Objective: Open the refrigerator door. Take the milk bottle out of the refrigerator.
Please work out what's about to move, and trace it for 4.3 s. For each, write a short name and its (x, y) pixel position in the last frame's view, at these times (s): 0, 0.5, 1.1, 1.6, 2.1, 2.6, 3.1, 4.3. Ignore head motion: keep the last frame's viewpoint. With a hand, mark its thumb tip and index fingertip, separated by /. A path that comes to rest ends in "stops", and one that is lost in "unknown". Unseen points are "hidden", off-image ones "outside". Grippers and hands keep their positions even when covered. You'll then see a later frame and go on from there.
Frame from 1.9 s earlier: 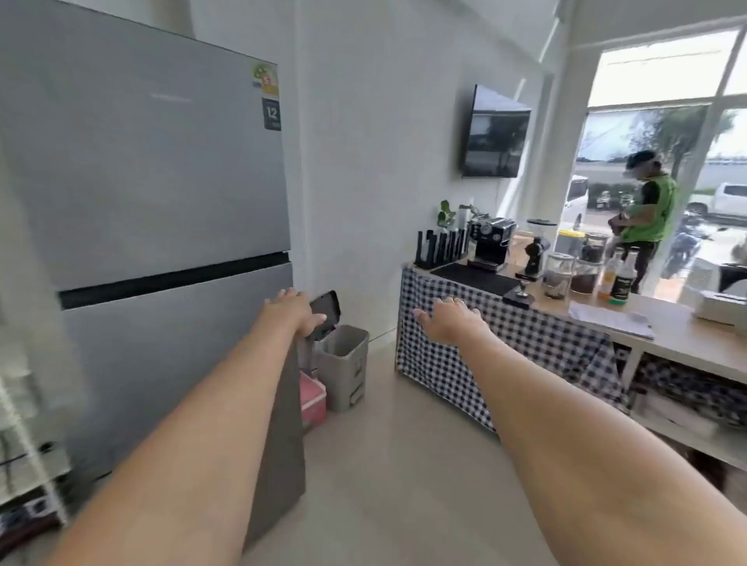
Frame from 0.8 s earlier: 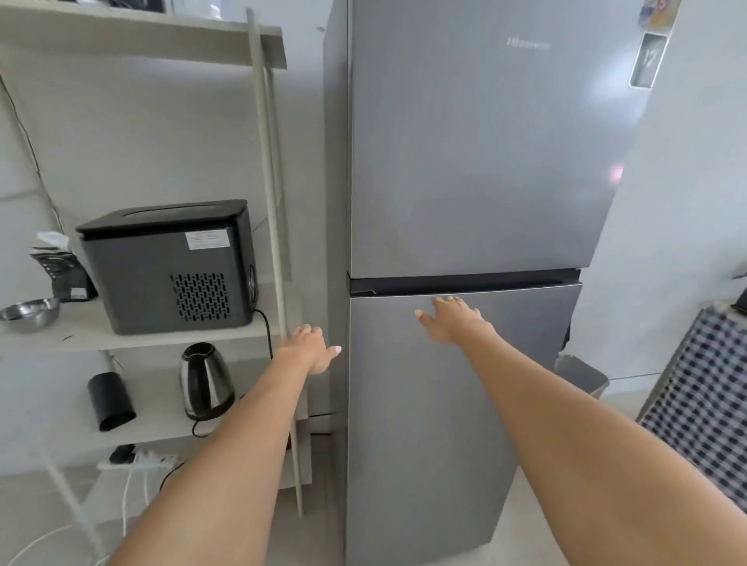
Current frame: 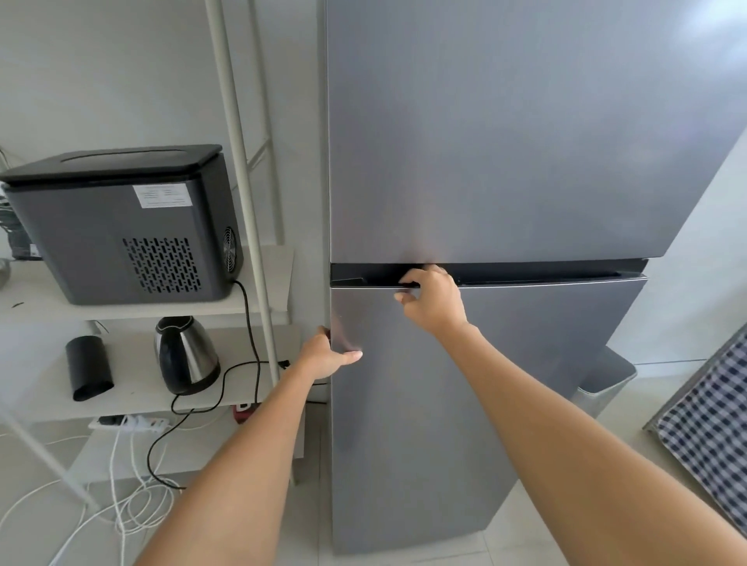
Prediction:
gray lower refrigerator door: (449, 408) (448, 411) (467, 455) (515, 504) (601, 522) (640, 509) (628, 496) (688, 525)
left hand: (362, 355)/(334, 337) (358, 356)/(333, 337) (395, 488)/(375, 430) outside outside outside outside (524, 553)/(528, 473)
right hand: (401, 293)/(402, 285) (393, 293)/(405, 287) (457, 351)/(456, 356) (654, 467)/(653, 522) outside outside outside outside

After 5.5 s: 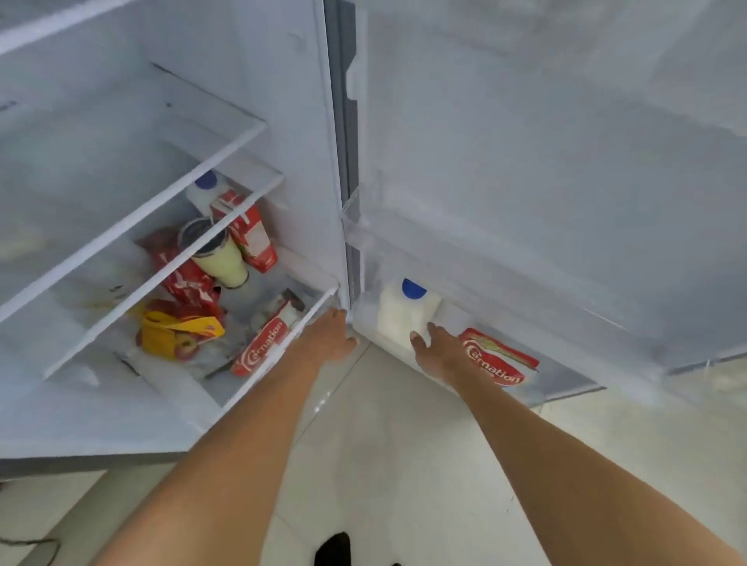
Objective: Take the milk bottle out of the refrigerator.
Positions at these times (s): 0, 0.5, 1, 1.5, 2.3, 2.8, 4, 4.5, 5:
gray lower refrigerator door: (525, 193) (525, 193) (525, 193) (525, 193) (525, 193) (525, 193) (525, 193) (419, 188) (410, 190)
large white Meiji milk bottle: (406, 315) (405, 308) (395, 304) (363, 335) (368, 415) hidden hidden hidden hidden
blue milk bottle cap: (413, 287) (414, 285) (383, 271) (340, 294) (313, 232) hidden hidden hidden hidden
left hand: (356, 336)/(341, 307) (369, 307)/(368, 314) (376, 312)/(385, 316) (361, 320)/(374, 331) (314, 405)/(350, 444) unknown
right hand: (413, 331)/(429, 322) (407, 297)/(406, 311) (381, 291)/(395, 282) (347, 320)/(356, 323) (468, 280)/(583, 400) unknown

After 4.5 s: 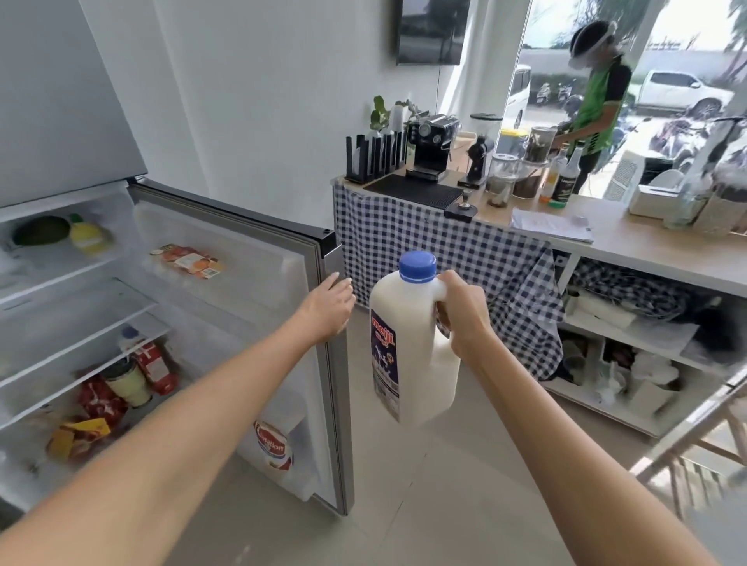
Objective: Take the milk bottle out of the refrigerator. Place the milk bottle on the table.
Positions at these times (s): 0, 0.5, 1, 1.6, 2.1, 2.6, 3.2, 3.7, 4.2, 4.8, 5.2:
gray lower refrigerator door: (257, 333) (246, 334) (208, 386) (145, 401) (106, 388) (101, 381) (112, 371) (112, 371) (112, 371) hidden hidden
large white Meiji milk bottle: (413, 344) (416, 352) (332, 380) (135, 426) outside outside outside (52, 421) (279, 489) outside hidden
blue milk bottle cap: (417, 266) (418, 273) (322, 288) (104, 326) outside outside outside (26, 329) (299, 397) outside hidden
left hand: (350, 312)/(355, 288) (327, 303)/(340, 278) (210, 353)/(204, 314) outside outside outside outside (57, 446)/(68, 460) (275, 489)/(279, 508) outside unknown
right hand: (437, 284)/(449, 296) (438, 291)/(449, 301) (345, 304)/(355, 315) (144, 337)/(155, 345) outside/(10, 355) outside outside (45, 349)/(47, 363) (308, 434)/(287, 468) unknown

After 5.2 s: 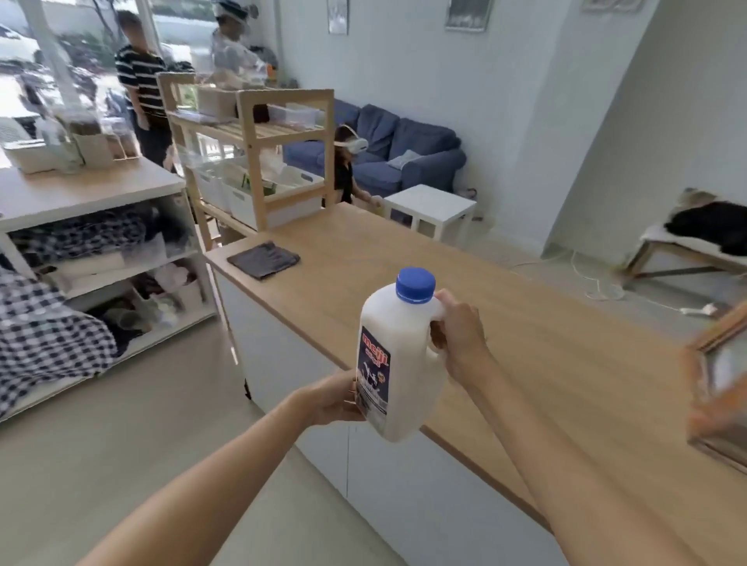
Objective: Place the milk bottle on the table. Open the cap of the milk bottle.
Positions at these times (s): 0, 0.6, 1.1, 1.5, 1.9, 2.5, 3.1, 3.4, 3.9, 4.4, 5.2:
large white Meiji milk bottle: (402, 362) (500, 364) (510, 365) (509, 357) (508, 366) (506, 371) (509, 360) (510, 364) (508, 365) (509, 364) (505, 359)
blue milk bottle cap: (414, 284) (537, 309) (548, 316) (549, 318) (546, 312) (550, 312) (545, 314) (544, 314) (543, 314) (514, 290) (399, 328)
left hand: (372, 382)/(378, 392) (461, 366)/(469, 374) (472, 368)/(478, 380) (482, 332)/(475, 350) (553, 306)/(564, 295) (575, 313)/(544, 298) (529, 302)/(571, 310) (529, 299)/(572, 307) (529, 310)/(571, 312) (523, 300)/(533, 281) (401, 333)/(406, 322)
right hand: (431, 303)/(444, 315) (543, 325)/(560, 335) (554, 329)/(567, 341) (560, 346)/(562, 358) (564, 356)/(558, 355) (566, 363)/(555, 361) (560, 328)/(547, 366) (538, 351)/(538, 366) (537, 365)/(542, 369) (539, 365)/(548, 377) (569, 359)/(547, 368)

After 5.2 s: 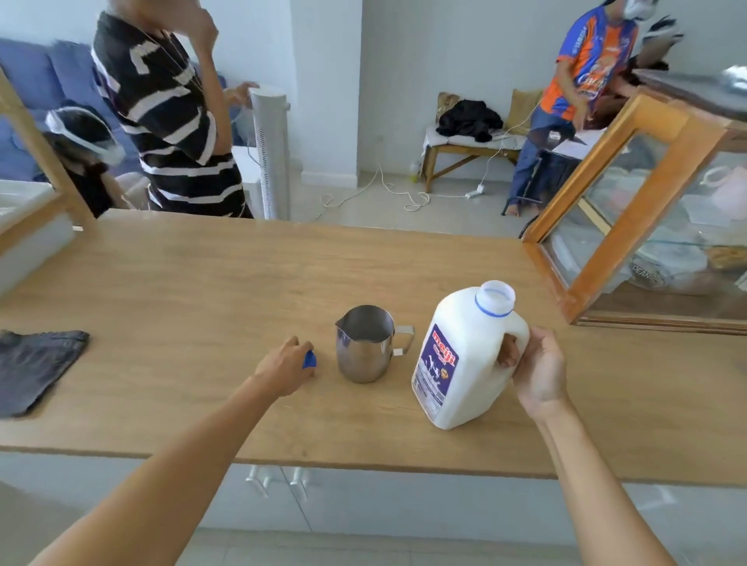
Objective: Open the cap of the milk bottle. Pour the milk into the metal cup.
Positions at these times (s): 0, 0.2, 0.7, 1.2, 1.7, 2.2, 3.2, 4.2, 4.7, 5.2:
large white Meiji milk bottle: (467, 358) (465, 357) (463, 353) (454, 350) (455, 363) (454, 374) (461, 377) (467, 380) stops
blue milk bottle cap: (307, 359) (318, 359) (324, 362) stops
left hand: (314, 367)/(310, 347) (329, 367)/(320, 351) (302, 358)/(298, 341) (298, 353)/(291, 328) stops
right hand: (525, 328)/(523, 355) (520, 320)/(520, 339) (512, 316)/(507, 334) (489, 297)/(488, 322) (456, 296)/(464, 330) (433, 305)/(452, 333) (427, 306)/(453, 325) (428, 307)/(452, 327) stops

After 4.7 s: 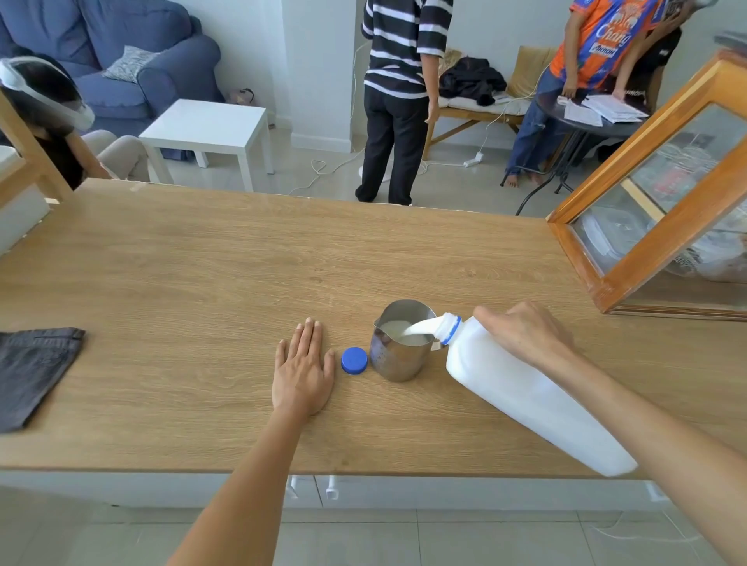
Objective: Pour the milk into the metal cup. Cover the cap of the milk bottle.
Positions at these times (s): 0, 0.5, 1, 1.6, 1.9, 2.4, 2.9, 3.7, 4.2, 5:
large white Meiji milk bottle: (532, 394) (531, 394) (532, 392) (532, 392) (530, 393) (515, 380) (517, 353) (506, 348) (507, 350) (507, 356)
blue milk bottle cap: (354, 359) (354, 359) (354, 359) (354, 359) (354, 359) (354, 359) (354, 359) (354, 359) (350, 361) (536, 274)
left hand: (330, 348)/(314, 319) (329, 348)/(314, 319) (328, 347)/(314, 319) (329, 348)/(314, 319) (329, 348)/(314, 318) (329, 348)/(314, 319) (329, 348)/(314, 321) (347, 348)/(338, 324) (357, 370)/(352, 341) (562, 294)/(546, 254)
right hand: (482, 309)/(512, 334) (480, 310)/(509, 335) (479, 308)/(510, 334) (479, 309)/(509, 333) (477, 309)/(509, 333) (487, 297)/(515, 326) (560, 286)/(558, 317) (565, 321)/(567, 340) (561, 328)/(566, 347) (550, 330)/(566, 343)

